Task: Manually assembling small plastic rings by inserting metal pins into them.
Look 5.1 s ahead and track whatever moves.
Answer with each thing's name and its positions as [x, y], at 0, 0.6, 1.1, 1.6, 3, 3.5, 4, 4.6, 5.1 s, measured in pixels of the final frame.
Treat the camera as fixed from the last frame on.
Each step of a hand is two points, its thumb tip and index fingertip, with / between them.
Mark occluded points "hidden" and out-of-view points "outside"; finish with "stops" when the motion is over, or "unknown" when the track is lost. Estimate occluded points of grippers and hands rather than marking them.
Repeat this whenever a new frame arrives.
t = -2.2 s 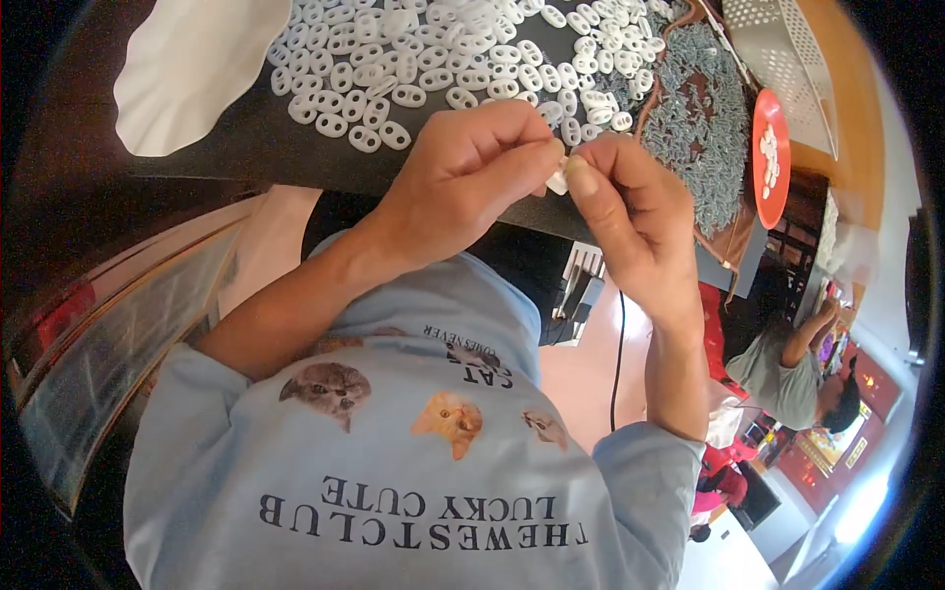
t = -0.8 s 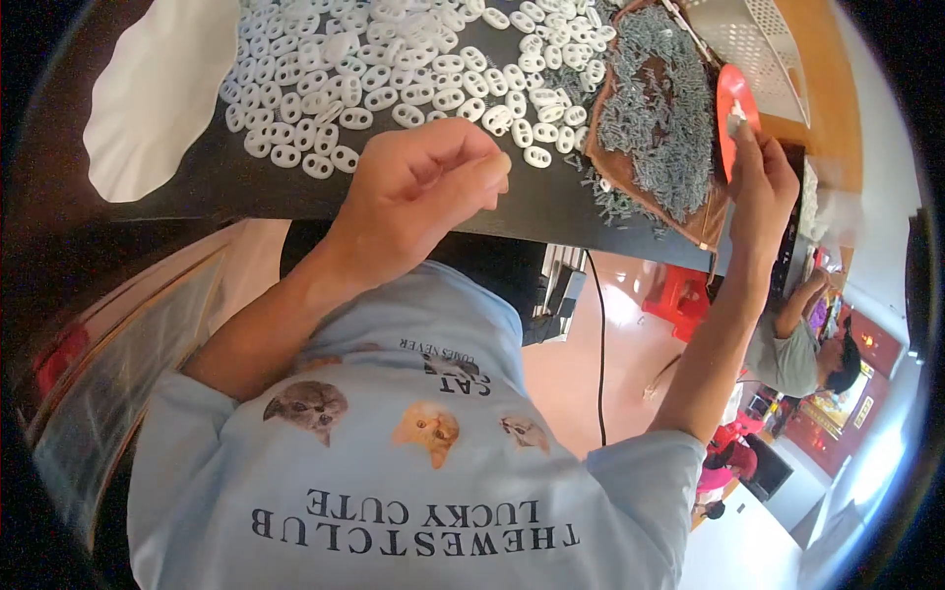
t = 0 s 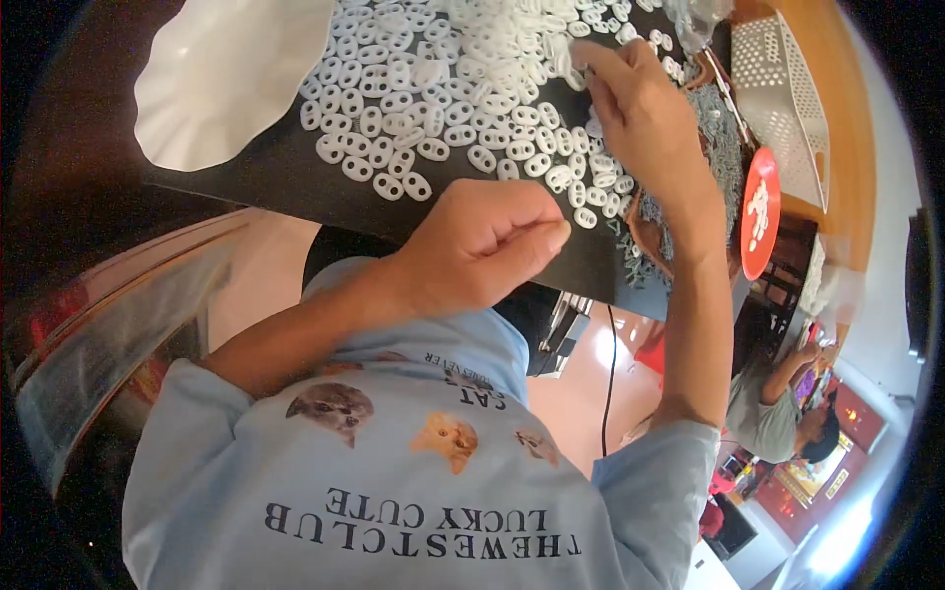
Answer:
white plastic two-hole ring: hidden hidden hidden [566, 227] [563, 256] [567, 257] [566, 241] [565, 227] [569, 228]
small metal pin: hidden hidden hidden hidden hidden hidden [632, 277] [579, 224] [597, 225]
left hand: [552, 238]/[541, 252] [558, 238]/[543, 245] [552, 212]/[549, 229] [555, 218]/[553, 247] [557, 252]/[551, 260] [559, 254]/[556, 263] [551, 234]/[559, 244] [557, 221]/[559, 237] [554, 224]/[574, 235]
right hand: [605, 79]/[589, 50] [607, 30]/[603, 12] [632, 90]/[622, 92] [592, 231]/[581, 230] [688, 253]/[691, 242] [656, 300]/[662, 294] [652, 285]/[654, 278] [597, 233]/[597, 220] [607, 235]/[610, 224]

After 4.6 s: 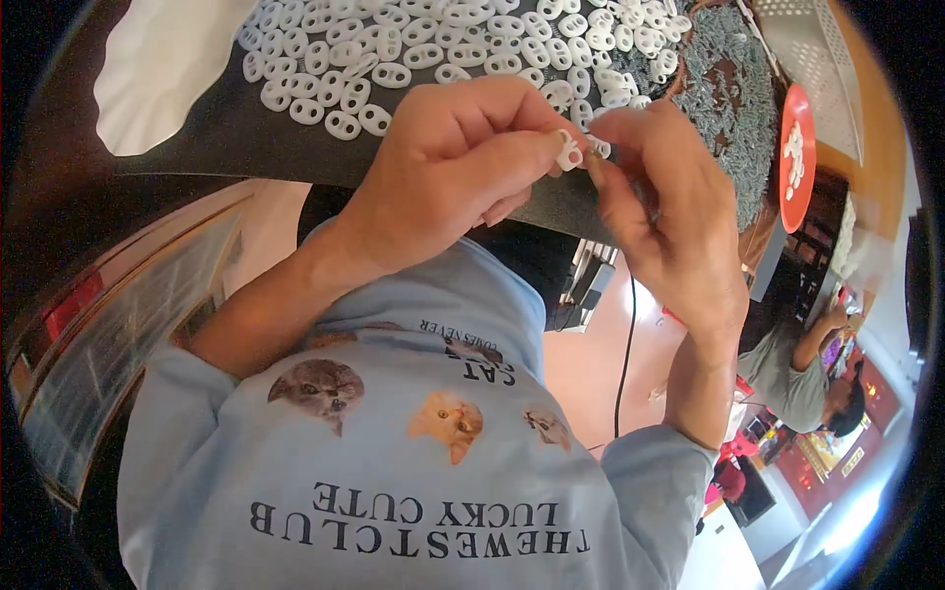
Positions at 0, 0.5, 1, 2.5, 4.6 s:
white plastic two-hole ring: [569, 152] [573, 153] [578, 171] [566, 159] [575, 153]
small metal pin: [589, 152] [611, 151] [591, 160] [574, 139] hidden
left hand: [557, 144]/[562, 166] [552, 147]/[582, 163] [561, 168]/[583, 175] [557, 154]/[553, 179] [551, 146]/[553, 165]
right hand: [613, 163]/[612, 145] [624, 163]/[628, 150] [607, 161]/[604, 151] [590, 145]/[589, 162] outside

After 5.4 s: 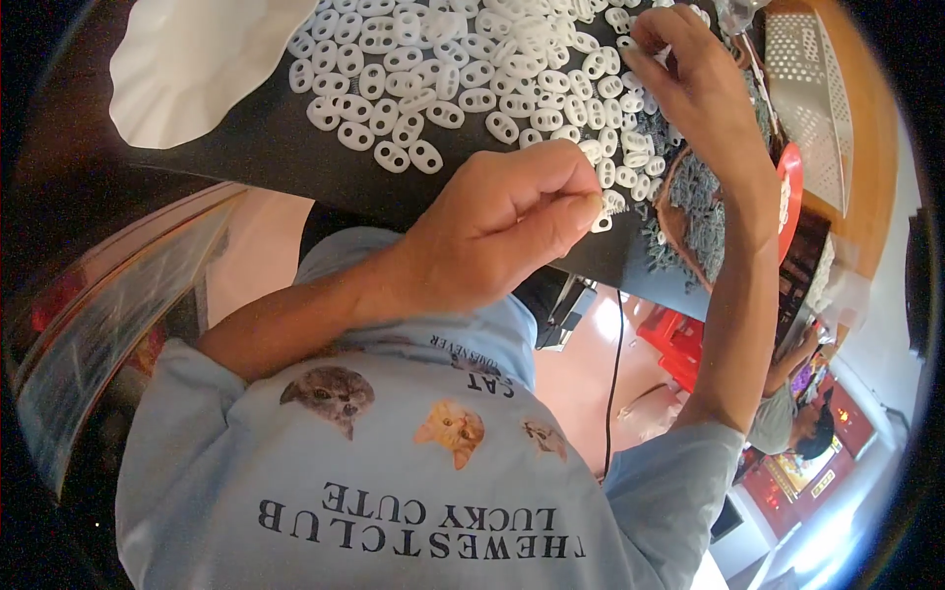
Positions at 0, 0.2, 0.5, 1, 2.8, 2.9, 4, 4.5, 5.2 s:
white plastic two-hole ring: [601, 218] [602, 222] [601, 217] [592, 219] [593, 240] [592, 239] [613, 239] stops
small white plastic insert: [626, 43] [638, 34] [623, 158] [619, 212] [610, 229] [610, 228] [620, 236] stops
left hand: [582, 211]/[579, 228] [585, 216]/[580, 231] [585, 206]/[583, 225] [576, 202]/[580, 220] [589, 237]/[577, 249] [589, 235]/[578, 247] [610, 223]/[596, 237] [606, 224]/[593, 237] [604, 224]/[586, 243]
right hand: [647, 52]/[653, 42] [651, 54]/[659, 49] [630, 169]/[632, 152] [630, 212]/[611, 203] [613, 226]/[606, 230] [614, 226]/[607, 229] [590, 254]/[622, 216] stops

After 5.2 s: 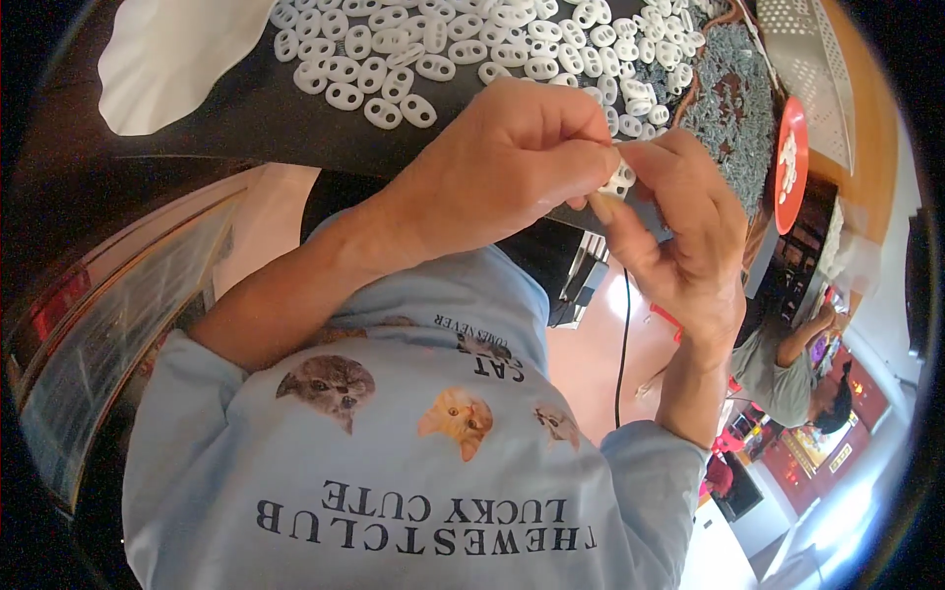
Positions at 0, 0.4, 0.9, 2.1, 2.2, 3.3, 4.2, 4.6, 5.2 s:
white plastic two-hole ring: [619, 178] [619, 176] [619, 175] [608, 200] [612, 201] [794, 161] hidden hidden hidden
small white plastic insert: hidden hidden hidden hidden hidden hidden outside outside [676, 91]
left hand: [614, 161]/[597, 183] [614, 161]/[595, 184] [610, 161]/[597, 186] [600, 181]/[571, 210] [600, 183]/[573, 211] [613, 191]/[580, 206] [612, 189]/[578, 201] [604, 187]/[579, 198] [632, 76]/[635, 71]

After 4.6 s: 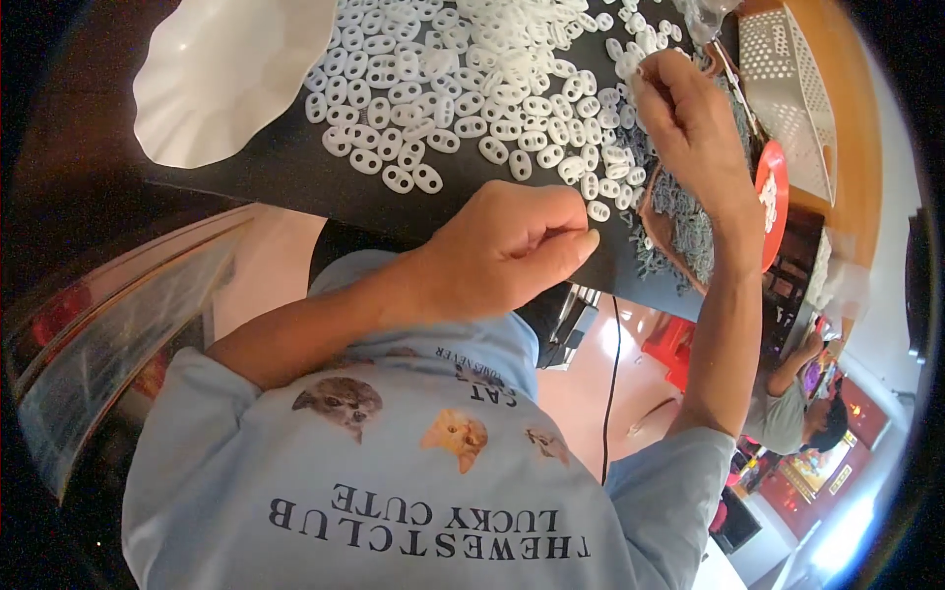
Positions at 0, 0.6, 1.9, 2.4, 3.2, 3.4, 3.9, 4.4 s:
white plastic two-hole ring: hidden [609, 146] [575, 285] [611, 258] [600, 248] [598, 250] [599, 250] [603, 241]
small white plastic insert: [635, 69] [645, 159] [579, 283] hidden hidden hidden hidden hidden
left hand: [579, 245]/[558, 255] [605, 152]/[610, 143] [566, 300]/[568, 294] [606, 254]/[591, 267] [592, 245]/[586, 254] [592, 246]/[586, 256] [592, 246]/[586, 256] [594, 239]/[591, 250]
right hand: [647, 79]/[657, 79] [653, 178]/[659, 186] [592, 292]/[600, 288] [698, 244]/[703, 228] [693, 251]/[695, 238] [701, 250]/[701, 236] [686, 249]/[685, 236] [700, 243]/[705, 236]

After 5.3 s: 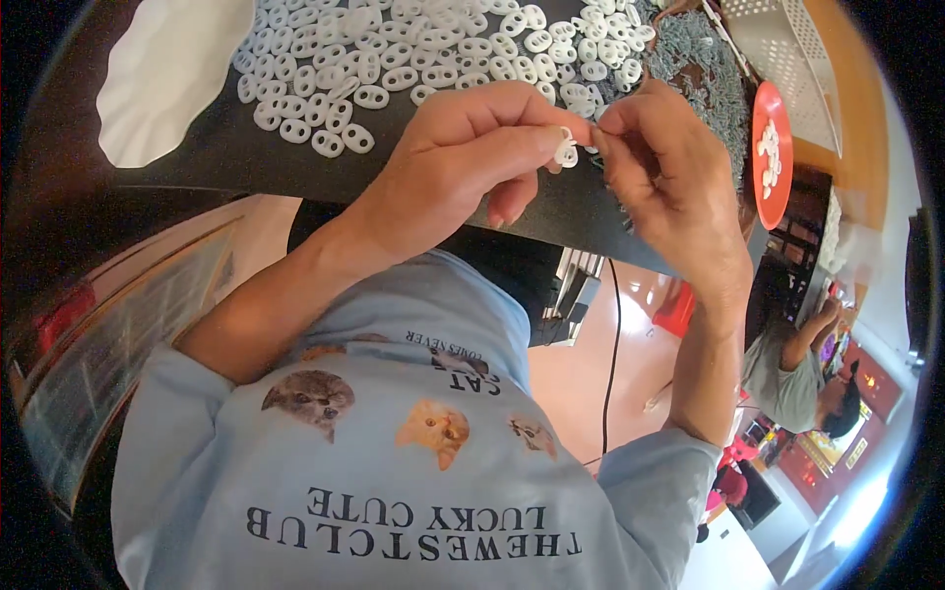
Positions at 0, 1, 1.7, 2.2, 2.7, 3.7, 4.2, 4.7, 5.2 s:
white plastic two-hole ring: [565, 149] [552, 147] [536, 145] [524, 152] [525, 162] [526, 152] [526, 157] [521, 155] [520, 152]
small metal pin: [594, 133] [569, 129] [548, 125] [532, 132] [535, 141] hidden hidden hidden hidden
left hand: [558, 139]/[581, 151] [539, 144]/[543, 166] [526, 142]/[535, 165] [513, 143]/[519, 169] [508, 151]/[514, 180] [509, 142]/[520, 169] [510, 152]/[518, 174] [504, 148]/[518, 171] [499, 144]/[513, 165]
right hand: [614, 144]/[624, 134] [582, 132]/[586, 138] [560, 128]/[569, 147] [544, 136]/[548, 153] [549, 153]/[553, 161] [529, 1]/outside [559, 2]/outside [544, 6]/outside outside

